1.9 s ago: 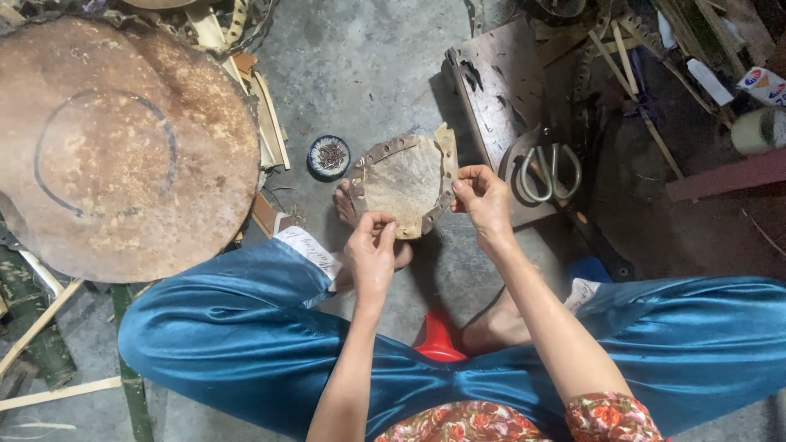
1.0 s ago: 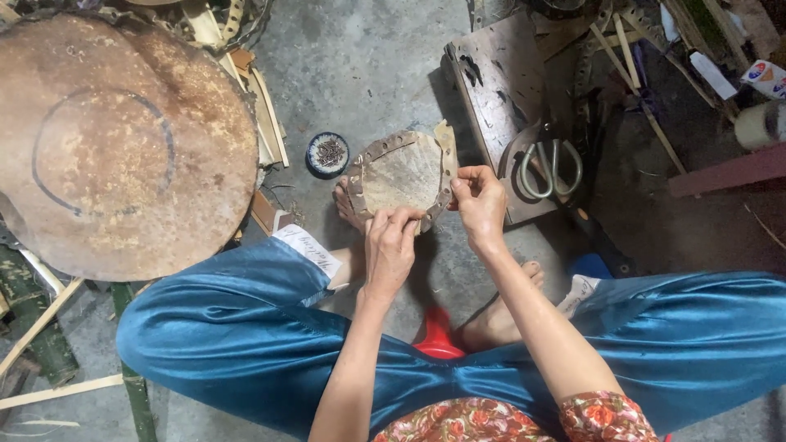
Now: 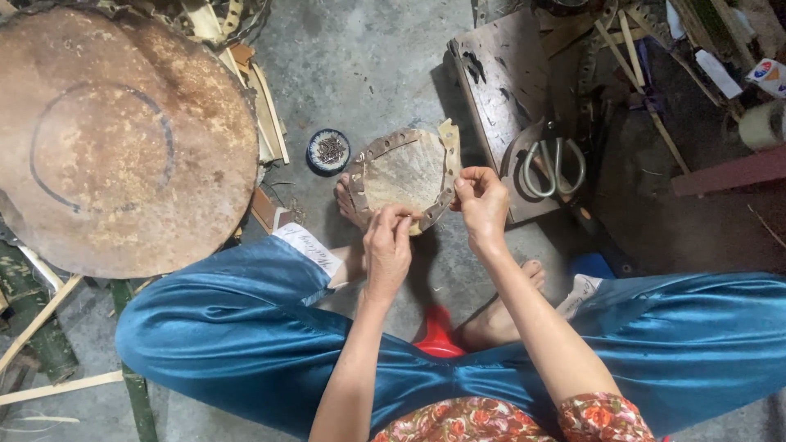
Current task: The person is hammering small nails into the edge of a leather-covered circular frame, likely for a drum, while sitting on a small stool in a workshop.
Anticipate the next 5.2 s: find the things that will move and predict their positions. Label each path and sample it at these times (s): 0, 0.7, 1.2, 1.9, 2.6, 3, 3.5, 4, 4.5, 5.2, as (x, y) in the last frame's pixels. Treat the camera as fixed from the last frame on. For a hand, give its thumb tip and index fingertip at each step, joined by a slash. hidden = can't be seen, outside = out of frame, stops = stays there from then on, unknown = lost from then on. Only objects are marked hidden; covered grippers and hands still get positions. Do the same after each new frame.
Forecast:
left hand: (409, 217)/(413, 215) (418, 218)/(422, 220) (415, 217)/(420, 219) (417, 215)/(419, 218) (428, 215)/(426, 214) (428, 213)/(425, 213) (433, 213)/(430, 213) stops
right hand: (460, 179)/(462, 174) (450, 190)/(461, 181) (442, 202)/(449, 196) (440, 200)/(449, 200) (440, 202)/(448, 202) (439, 201)/(446, 200) (438, 202)/(445, 201) (439, 203)/(445, 201) (462, 208)/(452, 204) (440, 215)/(447, 204)

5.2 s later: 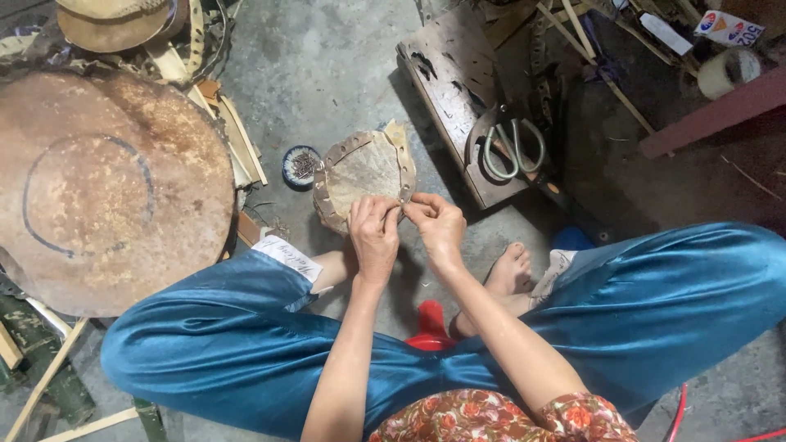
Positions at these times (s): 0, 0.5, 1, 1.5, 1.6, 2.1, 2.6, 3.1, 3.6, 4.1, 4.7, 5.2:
large metal scissors: (506, 124) (506, 124) (506, 124) (509, 122) (505, 114) (472, 67) (463, 62) stops
claw hammer: (547, 183) (547, 183) (547, 183) (547, 183) (547, 183) (547, 183) (537, 174) (531, 155) (458, 214) (467, 212) (444, 220) (470, 207)
right hand: (408, 209)/(414, 197) (405, 210)/(411, 197) (414, 194)/(420, 186) (489, 147)/(522, 121) (495, 130)/(518, 117) (477, 63)/(487, 63) (499, 155)/(518, 140) (501, 124)/(502, 136) (425, 198)/(440, 199) (441, 195)/(447, 210) (397, 203)/(410, 200) (435, 187)/(435, 200)

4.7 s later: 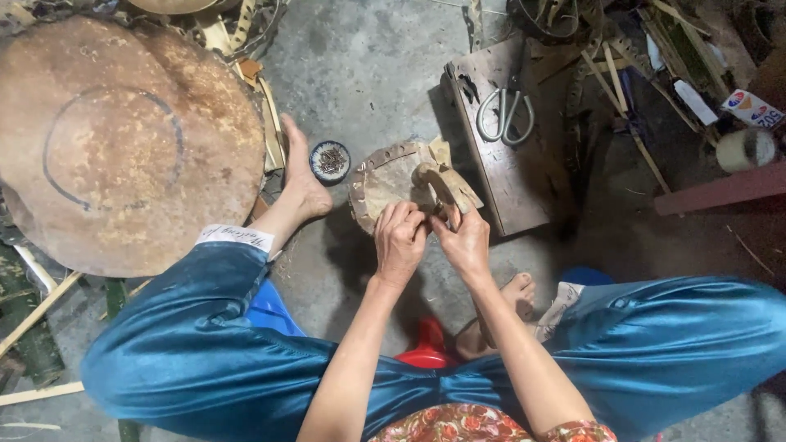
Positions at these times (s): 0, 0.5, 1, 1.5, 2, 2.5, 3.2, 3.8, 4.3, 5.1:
claw hammer: (464, 241) (496, 233) (526, 259) (525, 251) (529, 251) (547, 249) (522, 255) (526, 255) (525, 251) (535, 253)
right hand: (428, 216)/(441, 216) (474, 208)/(470, 221) (480, 238)/(493, 246) (483, 238)/(493, 243) (484, 232)/(500, 240) (503, 224)/(507, 228) (480, 240)/(493, 244) (484, 237)/(494, 239) (483, 232)/(493, 238) (492, 230)/(502, 241)

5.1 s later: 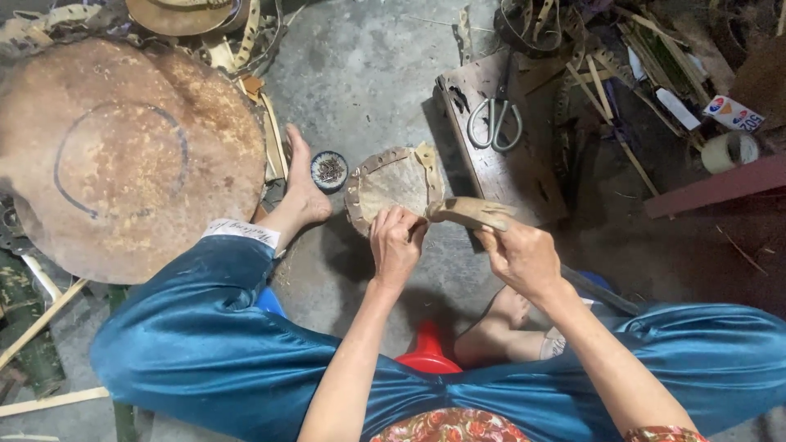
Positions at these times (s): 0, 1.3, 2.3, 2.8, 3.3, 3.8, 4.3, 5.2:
claw hammer: (523, 250) (516, 253) (524, 255) (515, 253) (517, 254) (547, 231) (543, 221) (538, 221)
right hand: (479, 226)/(490, 237) (474, 235)/(485, 242) (478, 234)/(488, 237) (475, 239)/(484, 243) (475, 236)/(484, 239) (516, 205)/(522, 199) (513, 208)/(525, 197) (439, 223)/(434, 217)

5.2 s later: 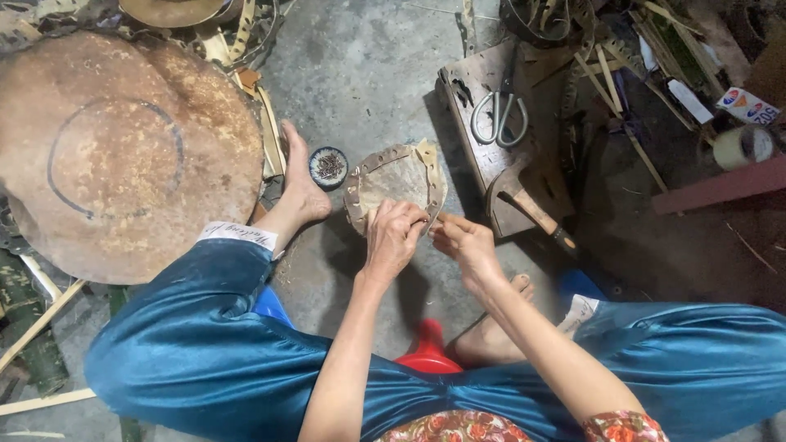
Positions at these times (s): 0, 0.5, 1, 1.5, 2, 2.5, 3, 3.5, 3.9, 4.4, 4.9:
left hand: (427, 223)/(430, 222) (426, 224)/(430, 221) (425, 224)/(429, 222) (423, 224)/(426, 223) (423, 224)/(424, 222) (422, 227)/(419, 218) (426, 240)/(421, 222) stops
right hand: (441, 223)/(437, 215) (436, 223)/(440, 217) (439, 224)/(439, 218) (431, 217)/(435, 217) (427, 213)/(429, 207) (425, 217)/(423, 213) (429, 212)/(429, 214) (422, 208)/(424, 210) (439, 204)/(437, 208) (456, 218)/(448, 226) (459, 216)/(452, 224)

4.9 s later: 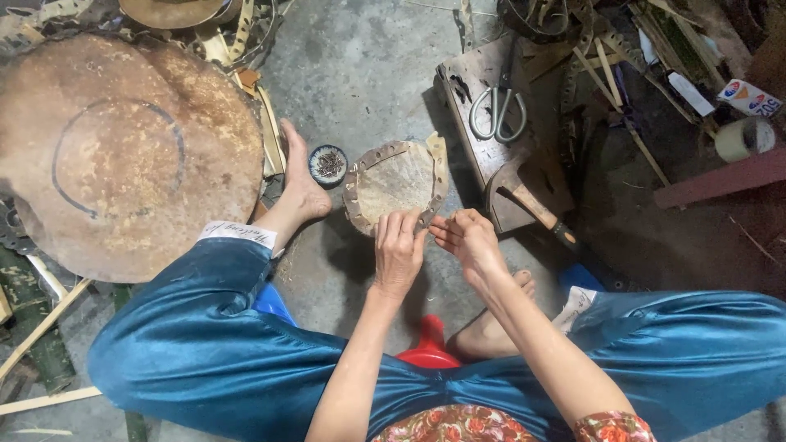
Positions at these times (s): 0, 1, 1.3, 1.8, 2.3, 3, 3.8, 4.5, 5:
left hand: (424, 231)/(418, 211) (428, 227)/(423, 214) (427, 226)/(423, 213) (425, 223)/(425, 213) (425, 223)/(426, 217) (424, 223)/(424, 218) (426, 222)/(421, 227) (427, 214)/(425, 209) (429, 213)/(429, 210)
right hand: (458, 212)/(452, 220) (451, 209)/(443, 218) (452, 209)/(443, 218) (451, 210)/(444, 218) (454, 210)/(445, 218) (438, 199)/(440, 203) (429, 204)/(430, 210) (430, 209)/(431, 207) (431, 210)/(439, 201)

